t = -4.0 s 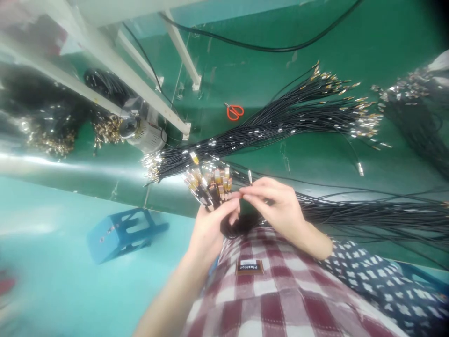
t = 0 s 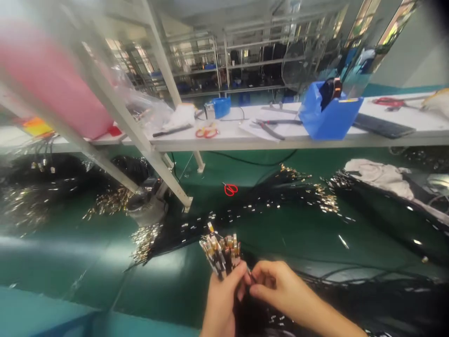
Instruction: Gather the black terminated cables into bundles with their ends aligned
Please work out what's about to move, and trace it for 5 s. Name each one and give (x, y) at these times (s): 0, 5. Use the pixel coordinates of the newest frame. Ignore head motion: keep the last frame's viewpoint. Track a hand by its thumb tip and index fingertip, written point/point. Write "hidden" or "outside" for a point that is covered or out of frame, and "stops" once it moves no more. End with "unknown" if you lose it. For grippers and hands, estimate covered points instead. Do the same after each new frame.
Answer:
right hand: (251, 293)/(253, 290) (320, 254)/(322, 259)

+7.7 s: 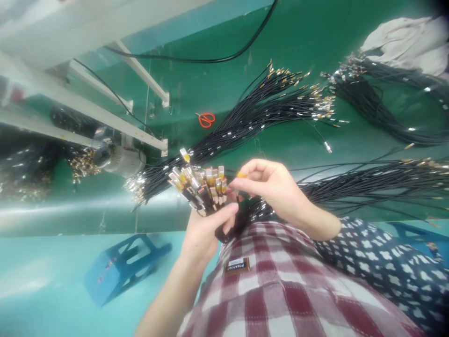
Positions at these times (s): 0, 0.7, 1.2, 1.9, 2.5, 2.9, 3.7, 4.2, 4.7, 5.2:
bundle of black cables with metal connectors: (209, 198) (211, 201) (213, 203) (215, 204) (207, 203) (205, 203) (198, 204) (198, 204) (198, 201) (199, 199)
small piece of yellow tape: (241, 175) (239, 197) (237, 198) (239, 199) (235, 203) (233, 204) (225, 200) (226, 198) stops
left hand: (238, 204)/(235, 192) (241, 203)/(235, 196) (243, 205)/(238, 201) (242, 205)/(239, 202) (233, 204)/(230, 200) (233, 201)/(230, 200) (227, 204)/(223, 205) (227, 204)/(223, 205) (226, 202)/(227, 207) (229, 204)/(222, 200)
right hand: (231, 183)/(242, 180) (237, 198)/(243, 202) (236, 200)/(243, 205) (235, 202)/(243, 207) (236, 207)/(241, 210) (236, 210)/(241, 213) (238, 195)/(234, 200) (233, 197)/(234, 203) (227, 193)/(233, 202) (226, 193)/(233, 199)

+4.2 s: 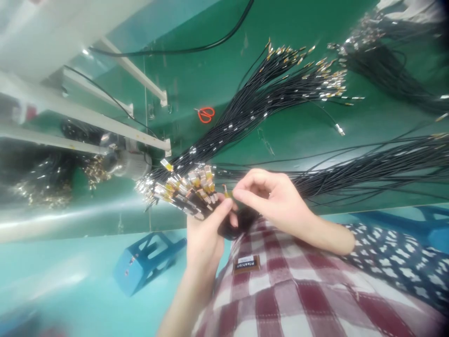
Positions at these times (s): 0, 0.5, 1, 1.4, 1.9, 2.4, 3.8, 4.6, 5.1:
bundle of black cables with metal connectors: (201, 203) (201, 200) (201, 198) (200, 200) (200, 195) (195, 197) (195, 221) (186, 223) (186, 220)
small piece of yellow tape: (229, 195) (226, 195) (227, 193) (224, 195) (223, 188) hidden hidden (214, 206) (219, 209)
left hand: (231, 201)/(227, 201) (230, 199)/(231, 203) (233, 201)/(226, 197) (231, 202)/(231, 203) (225, 194)/(224, 196) (222, 196)/(217, 200) (196, 204)/(195, 208) (206, 208)/(205, 206) (211, 208)/(212, 214)
right hand: (236, 193)/(238, 200) (227, 191)/(236, 199) (228, 190)/(236, 195) (224, 197)/(231, 200) (221, 177)/(222, 186) (214, 190)/(216, 197) (250, 205)/(249, 204) (216, 209)/(219, 218) (223, 214)/(227, 218)

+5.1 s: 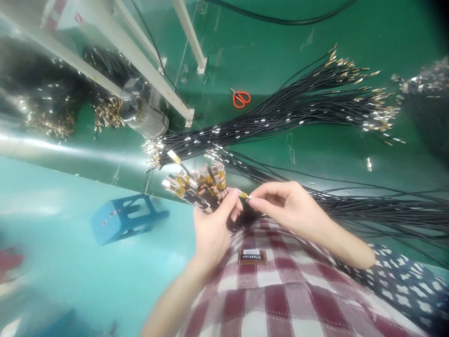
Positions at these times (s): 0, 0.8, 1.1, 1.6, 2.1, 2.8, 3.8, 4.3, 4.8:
bundle of black cables with metal connectors: (209, 195) (216, 195) (218, 194) (220, 194) (223, 193) (224, 192) (222, 186) (213, 183) (214, 205)
left hand: (237, 191)/(236, 198) (245, 195)/(243, 202) (245, 193)/(243, 205) (246, 193)/(244, 206) (248, 194)/(244, 210) (253, 193)/(245, 211) (245, 189)/(243, 187) (237, 181)/(237, 176) (226, 189)/(223, 206)
right hand: (249, 202)/(247, 207) (249, 201)/(253, 212) (252, 201)/(250, 214) (253, 202)/(254, 215) (256, 204)/(256, 219) (255, 203)/(256, 221) (251, 197)/(248, 211) (248, 192)/(247, 212) (253, 204)/(253, 207)

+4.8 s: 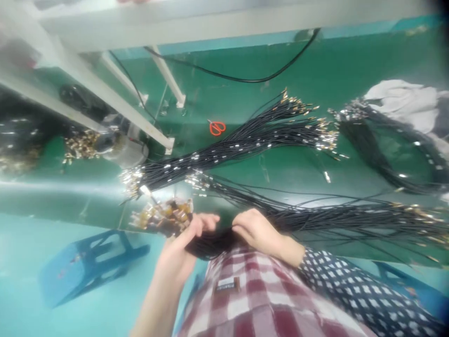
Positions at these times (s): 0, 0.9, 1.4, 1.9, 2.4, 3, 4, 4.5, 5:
bundle of black cables with metal connectors: (193, 234) (186, 239) (178, 236) (182, 229) (185, 218) (189, 221) (186, 216) (187, 213) (189, 212)
single black cable with metal connector: hidden (236, 186) (233, 205) (214, 211) (210, 212) (211, 199) (215, 221) (212, 213) (217, 217)
left hand: (201, 218)/(200, 236) (185, 217)/(195, 211) (187, 232)/(196, 204) (198, 242)/(203, 204) (201, 231)/(207, 206) (208, 226)/(211, 220) (205, 211)/(205, 211) (209, 212)/(212, 207) (209, 209)/(213, 208)
right hand: (234, 228)/(235, 230) (233, 184)/(232, 189) (229, 213)/(237, 217) (193, 229)/(198, 221) (195, 220)/(204, 222) (204, 201)/(206, 207) (225, 232)/(222, 228) (209, 212)/(215, 231) (218, 220)/(219, 233)

